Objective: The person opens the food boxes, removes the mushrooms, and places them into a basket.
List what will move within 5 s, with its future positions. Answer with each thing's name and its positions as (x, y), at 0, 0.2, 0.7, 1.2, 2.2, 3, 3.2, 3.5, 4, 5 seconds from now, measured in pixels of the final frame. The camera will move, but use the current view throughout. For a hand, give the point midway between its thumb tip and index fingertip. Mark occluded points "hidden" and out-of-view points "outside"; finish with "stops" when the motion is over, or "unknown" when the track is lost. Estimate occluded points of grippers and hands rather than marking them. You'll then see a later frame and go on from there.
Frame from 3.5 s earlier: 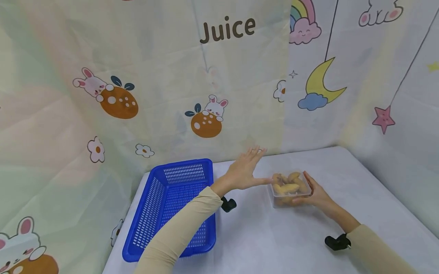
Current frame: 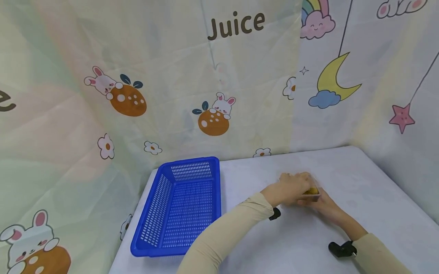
clear plastic hinged box lid: (305, 180) (302, 179) (297, 167) (294, 162) (290, 158) (289, 159) (289, 159) (288, 160) (287, 163) (289, 160)
left hand: (311, 195) (311, 189) (307, 166) (297, 154) (280, 148) (275, 151) (275, 153) (275, 158) (275, 163) (276, 155)

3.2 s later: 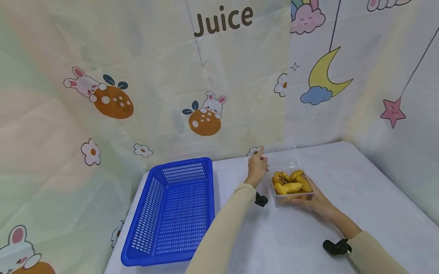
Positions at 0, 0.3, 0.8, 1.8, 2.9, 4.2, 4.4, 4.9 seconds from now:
left hand: (268, 152) (268, 157) (268, 162) (269, 154) (298, 170) (301, 188) stops

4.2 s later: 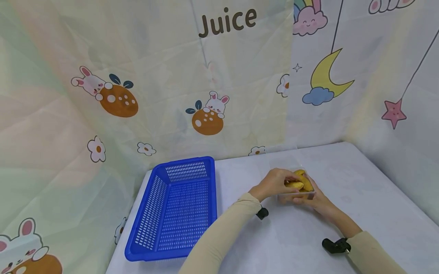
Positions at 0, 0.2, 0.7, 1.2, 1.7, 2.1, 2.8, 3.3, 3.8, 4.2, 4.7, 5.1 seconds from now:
yellow-brown mushroom: (294, 186) (293, 185) (293, 184) (290, 180) (289, 178) (289, 174) (270, 166) (229, 164) (205, 170) (198, 176) (194, 185) (205, 194)
left hand: (302, 187) (302, 188) (302, 187) (300, 179) (298, 173) (300, 169) (281, 159) (238, 157) (212, 163) (204, 171) (201, 179) (198, 178)

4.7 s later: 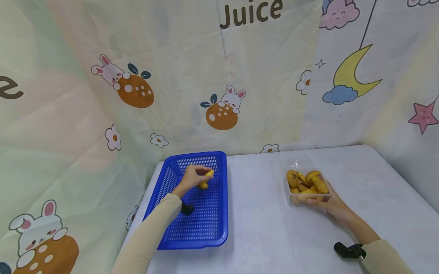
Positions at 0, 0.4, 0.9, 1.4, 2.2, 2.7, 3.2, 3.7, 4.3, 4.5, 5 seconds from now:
yellow-brown mushroom: (206, 180) (217, 189) stops
left hand: (213, 174) (210, 174) (216, 164) (235, 153) (285, 158) (311, 171) (320, 179) (325, 183) (327, 187) stops

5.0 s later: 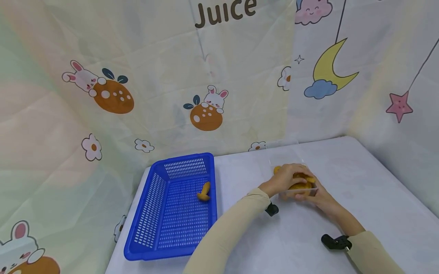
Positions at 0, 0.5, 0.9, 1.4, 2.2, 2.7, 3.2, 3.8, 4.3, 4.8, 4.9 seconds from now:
yellow-brown mushroom: (306, 177) (307, 173) (306, 170) (306, 167) (262, 152) (228, 146) (204, 151) (188, 164) (188, 173) (186, 176) (186, 177)
left hand: (313, 180) (315, 173) (313, 168) (311, 159) (263, 144) (228, 138) (204, 144) (186, 159) (187, 167) stops

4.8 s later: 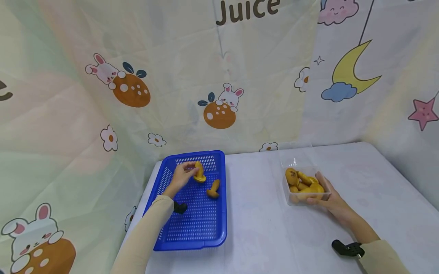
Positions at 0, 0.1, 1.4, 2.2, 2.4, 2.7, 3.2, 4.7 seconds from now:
yellow-brown mushroom: (199, 172) (199, 173) (190, 175) stops
left hand: (198, 167) (197, 166) (204, 150) (243, 142) (258, 144) (276, 154) (290, 165) (298, 176)

